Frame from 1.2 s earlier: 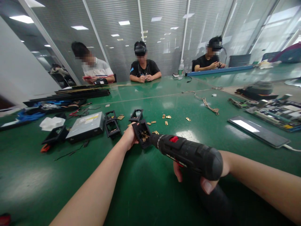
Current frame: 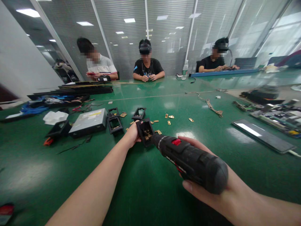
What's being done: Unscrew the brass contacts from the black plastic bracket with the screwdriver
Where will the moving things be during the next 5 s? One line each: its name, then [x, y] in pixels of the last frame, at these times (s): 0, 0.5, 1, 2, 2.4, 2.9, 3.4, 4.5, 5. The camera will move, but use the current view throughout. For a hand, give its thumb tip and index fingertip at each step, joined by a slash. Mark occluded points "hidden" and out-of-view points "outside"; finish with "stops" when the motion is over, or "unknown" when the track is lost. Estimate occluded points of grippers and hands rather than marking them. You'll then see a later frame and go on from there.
right hand: [184, 180]/[177, 138] [197, 177]/[188, 170] [196, 183]/[208, 148] [181, 195]/[178, 150] [181, 194]/[181, 158] [199, 203]/[185, 153] [225, 187]/[187, 154] [210, 168]/[179, 135] [217, 167]/[175, 138]

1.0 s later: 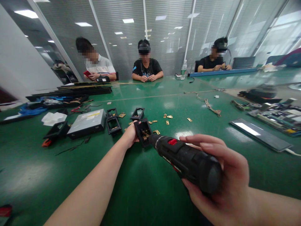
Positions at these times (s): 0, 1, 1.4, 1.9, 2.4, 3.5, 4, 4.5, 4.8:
right hand: [192, 182]/[202, 148] [177, 194]/[174, 150] [177, 193]/[177, 158] [193, 202]/[181, 153] [218, 186]/[182, 154] [205, 167]/[176, 135] [211, 167]/[173, 138] [214, 164]/[175, 137] [212, 164]/[174, 138]

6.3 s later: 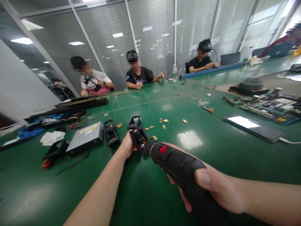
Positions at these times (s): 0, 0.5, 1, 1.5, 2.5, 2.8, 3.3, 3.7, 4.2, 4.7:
right hand: [193, 173]/[160, 147] [196, 170]/[169, 179] [196, 179]/[165, 170] [199, 181]/[170, 183] [199, 180]/[158, 153] [200, 182]/[158, 153] [198, 178]/[158, 152] [201, 174]/[164, 158] [201, 179]/[162, 151] [204, 176]/[164, 154]

